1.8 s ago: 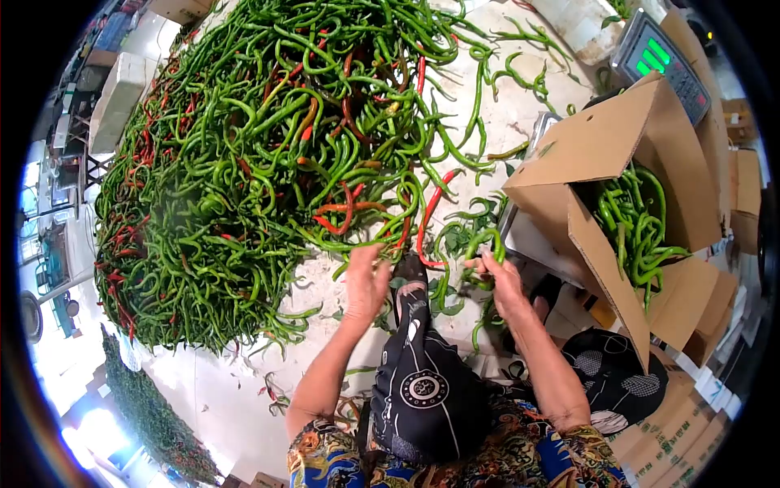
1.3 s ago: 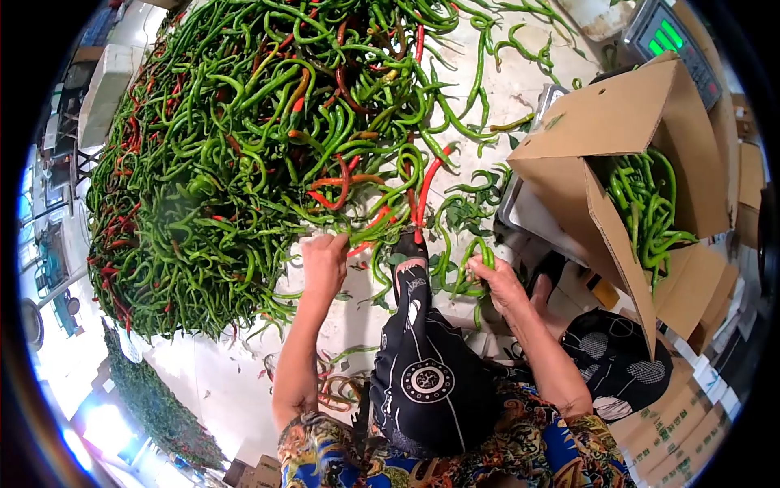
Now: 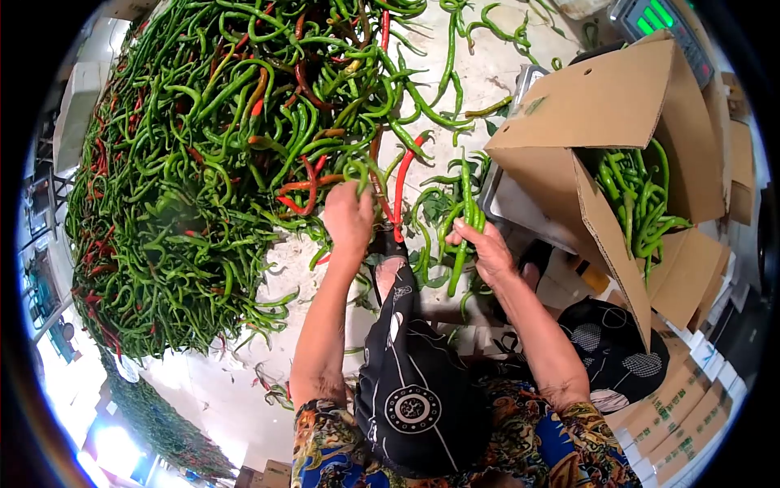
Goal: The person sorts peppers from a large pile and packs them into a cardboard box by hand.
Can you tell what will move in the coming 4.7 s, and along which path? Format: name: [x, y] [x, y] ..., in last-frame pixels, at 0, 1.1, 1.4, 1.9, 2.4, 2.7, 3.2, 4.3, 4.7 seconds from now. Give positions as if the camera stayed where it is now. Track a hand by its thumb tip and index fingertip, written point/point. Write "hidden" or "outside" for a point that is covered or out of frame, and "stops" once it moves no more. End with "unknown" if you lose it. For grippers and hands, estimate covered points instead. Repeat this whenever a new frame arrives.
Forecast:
bunch of green peppers: [467, 222] [442, 208] [460, 209] [452, 222] [458, 223] [445, 225] [461, 259] [622, 366] [672, 377]
handful of curved green peppers: hidden [417, 95] [417, 95] [407, 73] [366, 148] [380, 193] [263, 297] [278, 317] [276, 347]
left hand: [365, 190]/[359, 187] [437, 247]/[434, 227] [409, 144]/[404, 126] [416, 98]/[398, 85] [350, 150]/[345, 130] [377, 235]/[360, 197] [213, 287]/[226, 265] [261, 313]/[271, 299] [268, 342]/[272, 344]
right hand: [456, 223]/[455, 229] [429, 223]/[425, 212] [454, 227]/[443, 216] [452, 244]/[447, 234] [458, 234]/[457, 222] [440, 233]/[431, 210] [464, 269]/[448, 240] [676, 365]/[648, 347] [713, 371]/[688, 361]

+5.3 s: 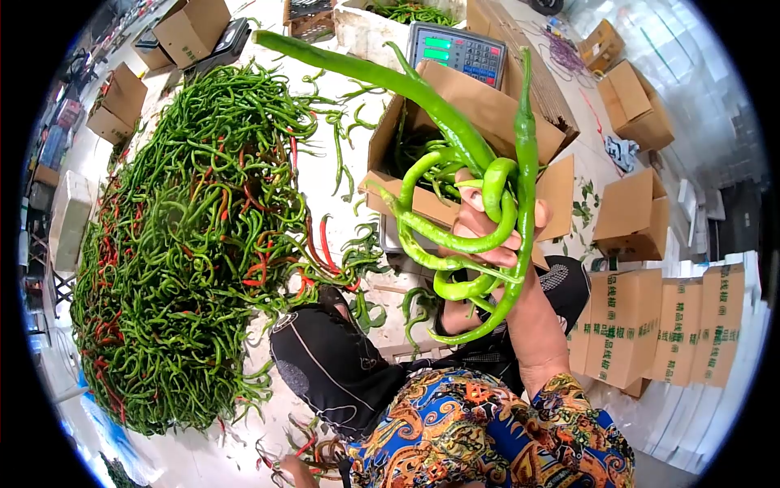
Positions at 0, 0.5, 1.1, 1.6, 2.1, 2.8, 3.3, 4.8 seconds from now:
bunch of green peppers: [478, 207] [467, 237] [449, 270] [418, 321] [546, 257] [522, 166] [505, 173] hidden
curled green pepper: hidden hidden hidden [378, 202] [291, 182] [301, 73] hidden hidden
open cardboard box: [469, 152] [469, 152] [469, 152] [469, 152] [469, 152] [469, 152] [469, 152] [459, 180]
left hand: [287, 440]/[289, 443] [348, 305]/[350, 259] [375, 259]/[389, 231] [312, 223]/[325, 187] [255, 225]/[261, 192] [281, 70]/[287, 77] [345, 125]/[345, 118] [361, 170]/[355, 168]
right hand: [552, 211]/[465, 190] [541, 258]/[454, 240] [520, 304]/[432, 276] [479, 351]/[373, 286] [589, 295]/[519, 200] [528, 153]/[525, 136] [513, 147]/[520, 131] [563, 186]/[551, 182]

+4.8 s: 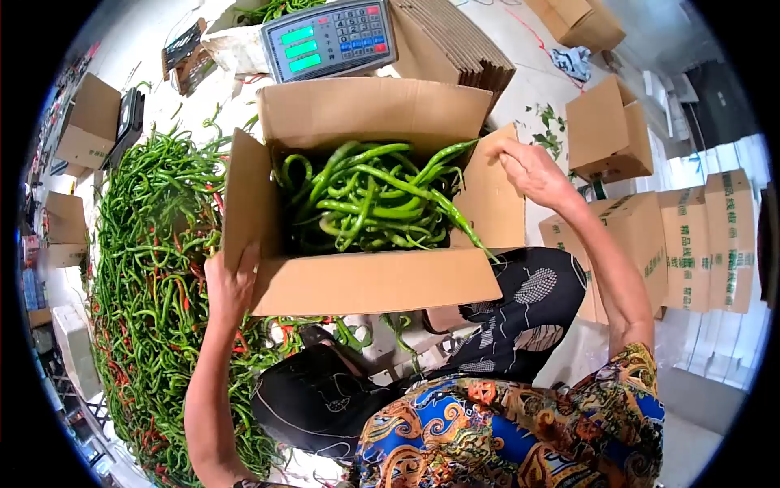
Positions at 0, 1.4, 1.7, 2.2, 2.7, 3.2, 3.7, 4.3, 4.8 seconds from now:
few long green peppers: hidden [350, 135] [320, 138] [287, 130] [327, 136] [377, 149] [371, 158] hidden hidden
straight green pepper: hidden [459, 198] [515, 159] hidden hidden hidden hidden hidden hidden
left hand: [255, 248]/[250, 245] [313, 159]/[331, 128] [292, 171]/[306, 144] [275, 187]/[289, 149] [302, 172]/[303, 141] [333, 164]/[352, 129] [347, 171]/[361, 149] [326, 183]/[344, 167] [308, 157]/[310, 136]
right hand: [508, 158]/[491, 156] [462, 214]/[458, 212] [512, 118]/[500, 139] [435, 173]/[434, 172] [421, 182]/[425, 185] [443, 186]/[441, 179] [436, 297]/[424, 283] [423, 320]/[404, 297] [423, 313]/[405, 286]

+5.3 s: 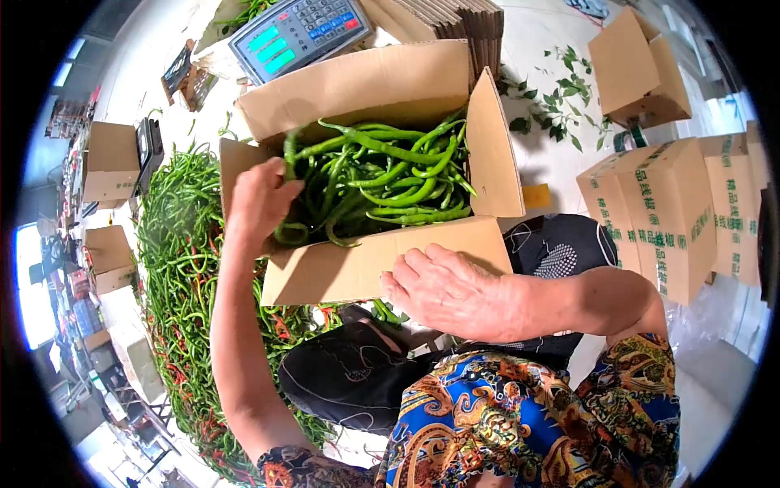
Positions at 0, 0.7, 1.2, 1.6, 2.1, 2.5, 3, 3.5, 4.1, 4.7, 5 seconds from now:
long curved green pepper: hidden [334, 224] [285, 188] [330, 210] [416, 92] hidden hidden hidden hidden hidden hidden
long red pepper: hidden hidden hidden hidden hidden hidden [325, 279] [325, 279] [326, 293] [328, 307] [341, 308]
long brownish pepper: hidden hidden hidden hidden hidden hidden hidden [304, 282] [312, 261] [312, 282] [320, 267]
left hand: [293, 186]/[280, 184] [332, 209]/[318, 207] [229, 216]/[233, 196] [303, 235]/[274, 160] [372, 242]/[372, 214] [400, 196]/[404, 188] [215, 268]/[215, 249] [319, 299]/[306, 293] [310, 279]/[304, 278] [318, 290]/[310, 293] [322, 278]/[315, 278]
right hand: [423, 301]/[400, 274] [424, 302]/[400, 271] [429, 294]/[405, 271] [361, 268]/[367, 252] [407, 168]/[394, 172] [460, 113]/[447, 108] [420, 368]/[407, 357] [380, 350]/[377, 343] [380, 314]/[383, 309] [379, 307]/[380, 307] [366, 307]/[368, 306]

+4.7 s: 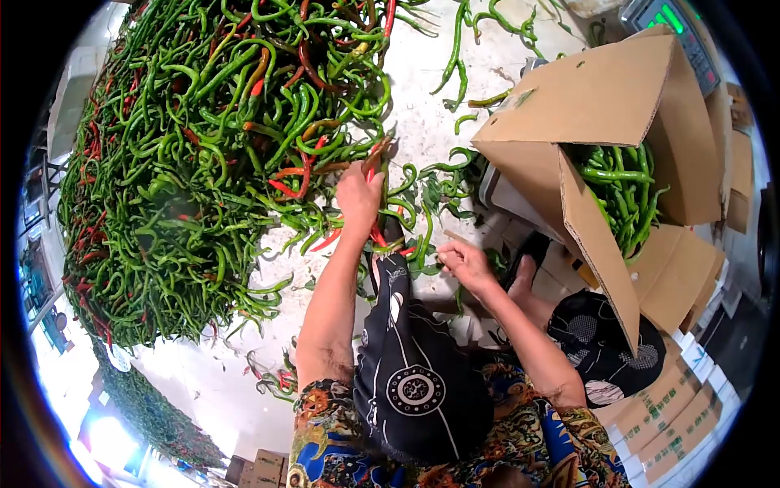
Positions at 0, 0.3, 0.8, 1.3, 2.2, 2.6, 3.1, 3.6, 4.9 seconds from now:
long red pepper: [374, 201] [387, 214] [387, 236] [243, 332] [315, 364] [307, 368] [307, 368] [307, 368] hidden
long brownish pepper: [375, 156] [399, 150] [344, 177] [204, 325] [329, 371] [328, 370] hidden hidden hidden
thin green pepper: hidden hidden hidden [340, 341] [340, 341] [340, 341] [353, 340] [317, 284] hidden
curved red-orange peppers: [299, 177] [299, 177] [299, 177] [299, 177] [299, 177] [299, 177] [299, 177] [299, 177] [295, 240]
left hand: [383, 175]/[365, 167] [399, 166]/[387, 156] [370, 191]/[376, 182] [218, 320]/[214, 301] [315, 382]/[310, 379] [310, 408]/[308, 400] [347, 339]/[343, 338] [334, 288]/[327, 283] [282, 282]/[281, 267]
right hand: [441, 254]/[437, 253] [432, 245]/[429, 243] [401, 223]/[397, 211] [365, 238]/[348, 199] [448, 246]/[447, 239] [431, 268]/[430, 261] [422, 273]/[421, 268] [417, 264]/[413, 260] [417, 233]/[413, 231]

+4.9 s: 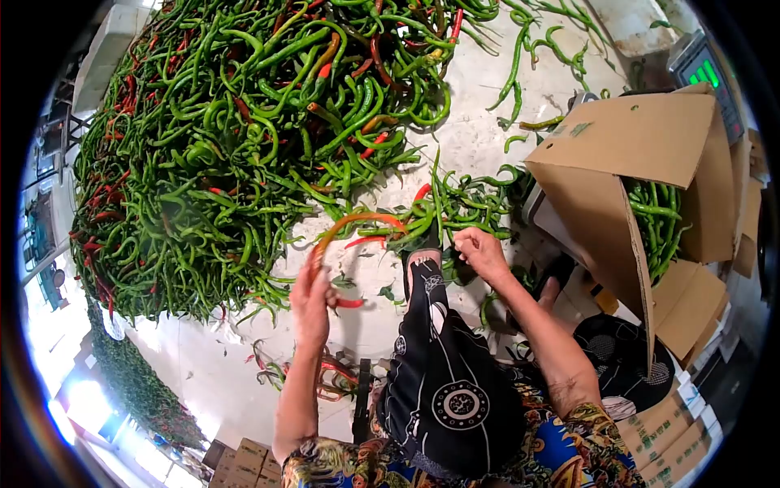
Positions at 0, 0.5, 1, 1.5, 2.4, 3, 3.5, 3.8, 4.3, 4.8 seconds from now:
curved red-orange peppers: [341, 232] [339, 341] hidden hidden hidden hidden hidden hidden hidden hidden
bunch of red and green peppers: hidden hidden hidden [493, 191] [482, 199] [506, 210] [477, 218] [486, 215] [497, 214] [486, 221]
left hand: [324, 272]/[322, 257] [323, 321]/[310, 306] [370, 117]/[358, 119] [413, 154]/[405, 137] [466, 190]/[461, 173] [339, 138]/[347, 142] [451, 251]/[451, 258] [415, 193]/[401, 192] [412, 199]/[417, 197] [464, 244]/[466, 222]
right hand: [460, 242]/[455, 240] [451, 246]/[448, 244] [450, 239]/[448, 233] [477, 203]/[471, 207] [472, 221]/[468, 204] [500, 200]/[486, 200] [465, 221]/[458, 217] [474, 215]/[466, 214] [487, 214]/[477, 210] [479, 233]/[474, 218]

